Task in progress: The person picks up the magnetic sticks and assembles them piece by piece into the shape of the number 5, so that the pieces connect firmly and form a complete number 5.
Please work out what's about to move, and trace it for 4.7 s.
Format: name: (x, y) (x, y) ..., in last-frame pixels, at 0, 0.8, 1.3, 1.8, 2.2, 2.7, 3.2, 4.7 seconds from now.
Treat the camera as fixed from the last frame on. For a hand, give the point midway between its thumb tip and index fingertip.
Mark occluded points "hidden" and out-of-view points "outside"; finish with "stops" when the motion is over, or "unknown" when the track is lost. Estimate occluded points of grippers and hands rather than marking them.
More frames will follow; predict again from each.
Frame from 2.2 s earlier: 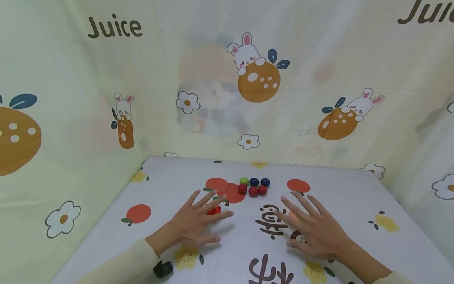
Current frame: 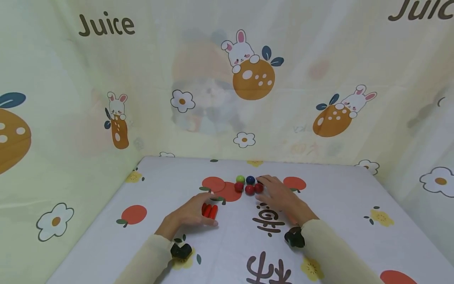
red magnetic ball: (259, 188) (258, 189) (259, 190) (261, 189) (260, 193) (263, 198) (263, 205) (264, 209)
red magnetic stick: (214, 212) (214, 212) (213, 212) (214, 212) (213, 213) (214, 213) (214, 212) (219, 198)
left hand: (226, 207) (225, 212) (225, 211) (225, 211) (225, 211) (224, 210) (224, 211) (229, 197)
right hand: (262, 186) (262, 189) (262, 189) (264, 189) (264, 191) (267, 196) (266, 204) (267, 208)

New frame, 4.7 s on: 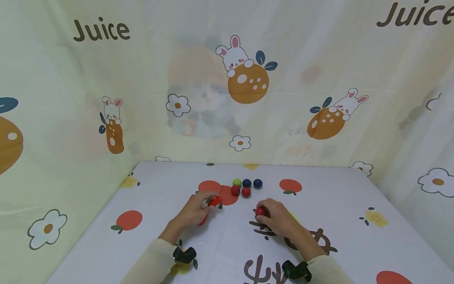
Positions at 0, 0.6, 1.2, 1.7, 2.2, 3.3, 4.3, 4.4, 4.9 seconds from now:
red magnetic stick: (215, 201) (232, 202) (244, 207) (248, 211) stops
left hand: (225, 200) (240, 202) (250, 207) (254, 210) (255, 210) (250, 195) (252, 185) (253, 187) (256, 191)

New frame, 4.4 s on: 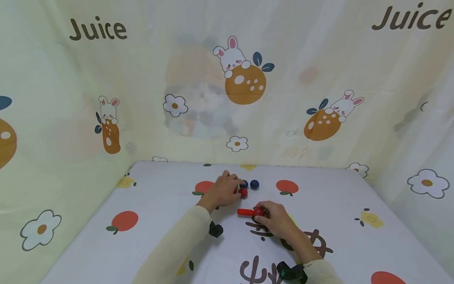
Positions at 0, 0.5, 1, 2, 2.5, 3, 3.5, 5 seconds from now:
red magnetic ball: (243, 192) (243, 193) (243, 192) (243, 187) (238, 190) (233, 198) (231, 203) (233, 208)
left hand: (250, 187) (252, 192) (252, 192) (251, 187) (247, 190) (242, 198) (239, 203) (240, 207)

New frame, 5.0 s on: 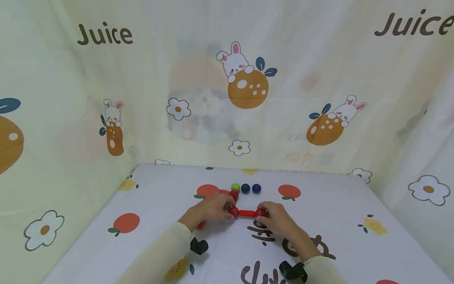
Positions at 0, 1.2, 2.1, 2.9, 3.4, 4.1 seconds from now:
red magnetic stick: (201, 225) (202, 219) (206, 220) (225, 221) (230, 221) (232, 223)
left hand: (242, 211) (217, 217) (216, 218) (235, 220) (239, 221) (242, 220)

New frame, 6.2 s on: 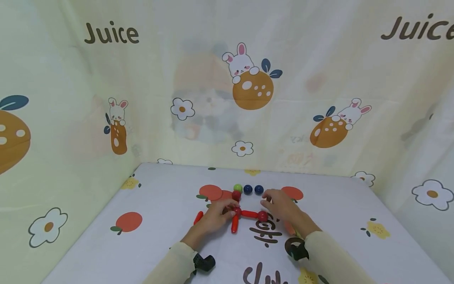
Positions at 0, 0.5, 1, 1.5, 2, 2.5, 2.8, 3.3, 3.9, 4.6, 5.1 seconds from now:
dark blue magnetic ball: (259, 190) (259, 190) (260, 193) (263, 195) (265, 195) (267, 198) (266, 203) (258, 215) (244, 235) (234, 235) (234, 235)
right hand: (267, 199) (265, 189) (264, 194) (266, 195) (268, 194) (271, 197) (269, 201) (260, 214) (249, 234) (247, 235) (252, 232)

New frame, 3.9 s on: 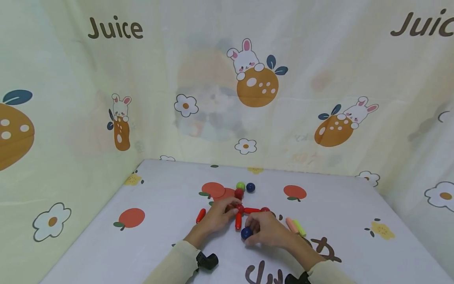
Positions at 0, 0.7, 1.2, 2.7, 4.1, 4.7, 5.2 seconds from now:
dark blue magnetic ball: (247, 234) (236, 233) stops
pink magnetic stick: (292, 226) (292, 226) (292, 226) (290, 223) (276, 225) (260, 231) (252, 235)
right hand: (252, 232) (250, 234) (255, 230) (294, 220) (281, 223) (265, 228) (256, 232)

